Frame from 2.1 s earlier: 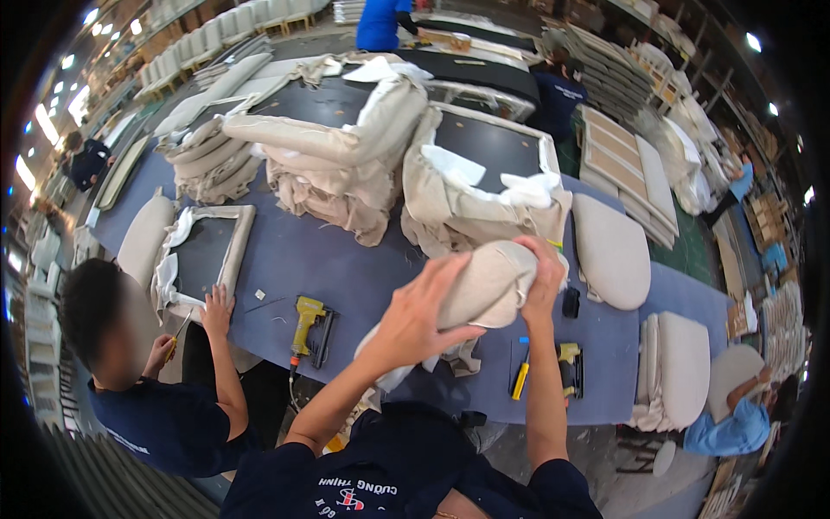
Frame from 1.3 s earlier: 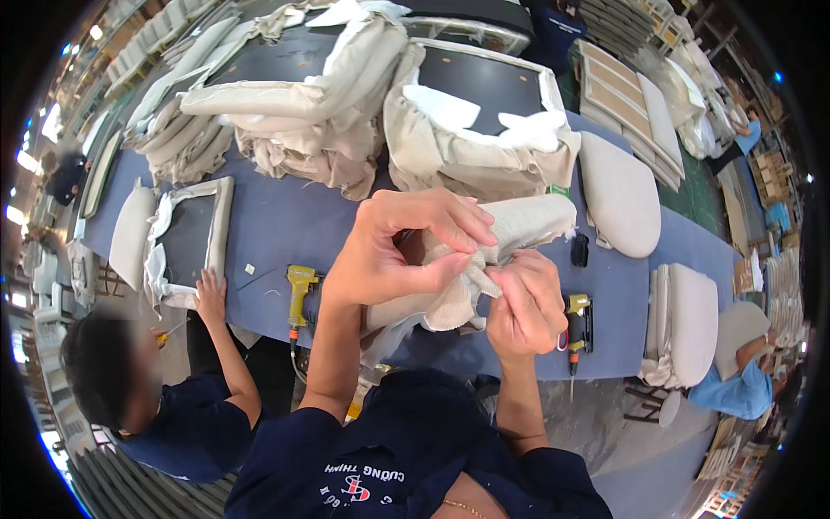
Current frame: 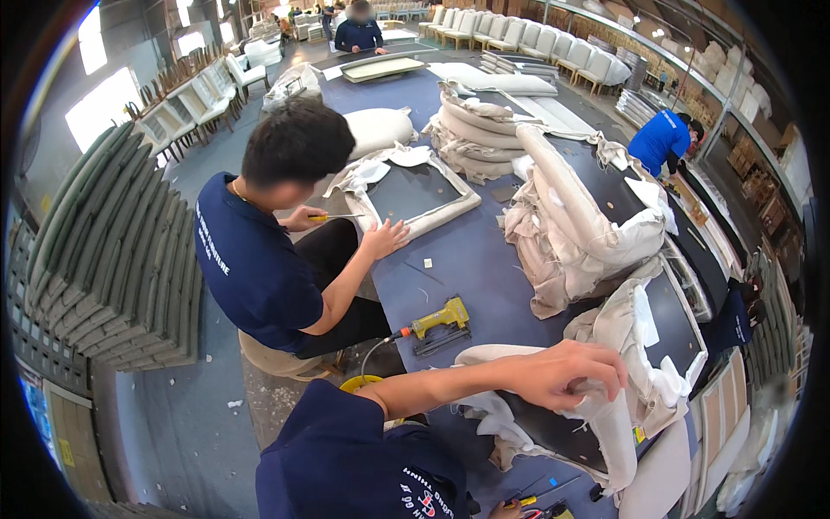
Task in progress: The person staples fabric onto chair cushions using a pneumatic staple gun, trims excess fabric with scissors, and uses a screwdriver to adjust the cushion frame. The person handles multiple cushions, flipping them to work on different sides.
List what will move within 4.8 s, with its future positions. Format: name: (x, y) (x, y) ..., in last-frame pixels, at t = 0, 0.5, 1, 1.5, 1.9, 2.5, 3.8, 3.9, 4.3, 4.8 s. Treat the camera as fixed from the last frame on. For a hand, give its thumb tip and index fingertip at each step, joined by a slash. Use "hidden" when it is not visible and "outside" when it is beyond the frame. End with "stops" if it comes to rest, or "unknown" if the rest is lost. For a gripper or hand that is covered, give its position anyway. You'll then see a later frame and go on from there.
beige fabric-covered chair cushion: (564, 415) (570, 407) (604, 418) (601, 424) (605, 428) (609, 429) (597, 418) (604, 428) (608, 436) (608, 435)
long yellow-handled screwdriver: (539, 496) (539, 496) (592, 494) (573, 510) (574, 515) outside (580, 460) (580, 466) (569, 466) (547, 451)
left hand: (575, 404)/(600, 400) (608, 384)/(615, 369) (616, 410)/(639, 381) (618, 420)/(641, 392) (621, 422)/(645, 393) (620, 432)/(646, 401) (619, 416)/(642, 397) (620, 426)/(644, 418) (609, 438)/(631, 435) (594, 435)/(622, 430)
right hand: (535, 481)/(536, 481) (517, 515)/(521, 509) outside outside outside outside (563, 470)/(568, 473) (569, 473)/(576, 478) (563, 470)/(565, 475) (535, 459)/(539, 456)

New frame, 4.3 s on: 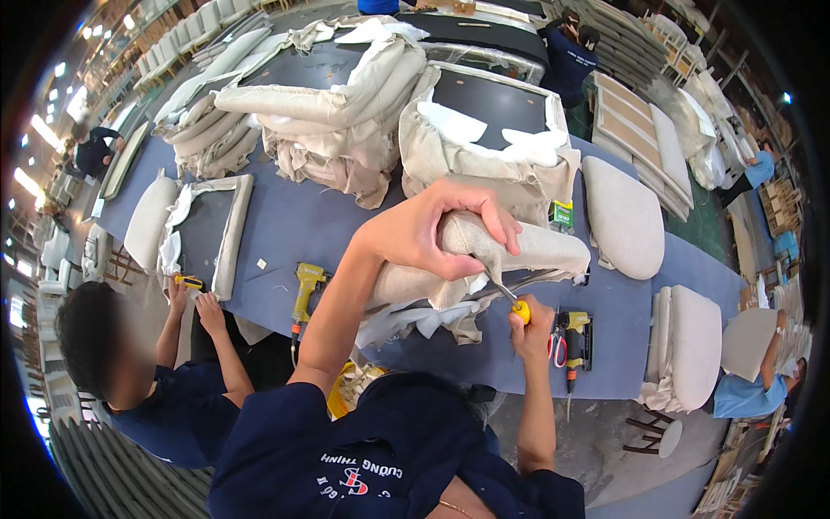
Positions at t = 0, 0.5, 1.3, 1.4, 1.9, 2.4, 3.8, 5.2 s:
beige fabric-covered chair cushion: (469, 270) (470, 269) (505, 265) (495, 267) (470, 271) (458, 276) (468, 277) (485, 284)
long yellow-handled screwdriver: (511, 297) (484, 301) (429, 301) (432, 307) (471, 298) (488, 292) hidden (558, 299)
left hand: (476, 270)/(496, 246) (456, 281)/(480, 250) (441, 263)/(468, 228) (433, 257)/(463, 221) (452, 256)/(463, 227) (471, 270)/(484, 242) (470, 259)/(488, 245) (490, 254)/(497, 250)
right hand: (503, 309)/(516, 307) (474, 321)/(481, 311) (443, 320)/(446, 343) (435, 332)/(448, 353) (465, 316)/(473, 323) (470, 289)/(477, 300) (485, 303)/(477, 311) (515, 303)/(494, 311)

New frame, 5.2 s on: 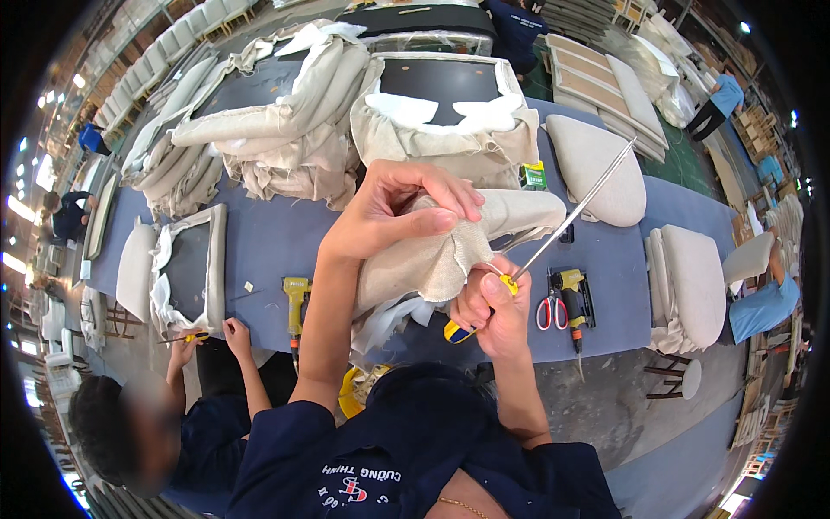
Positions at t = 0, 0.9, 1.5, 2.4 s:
beige fabric-covered chair cushion: (451, 257) (435, 253) (428, 254) (452, 239)
long yellow-handled screwdriver: (534, 257) (581, 242) (604, 282) (604, 277)
left hand: (448, 225)/(455, 219) (460, 215)/(464, 210) (466, 210)/(469, 207) (439, 230)/(444, 221)
right hand: (489, 270)/(470, 282) (574, 215)/(529, 231) (616, 262)/(558, 287) (589, 252)/(556, 272)

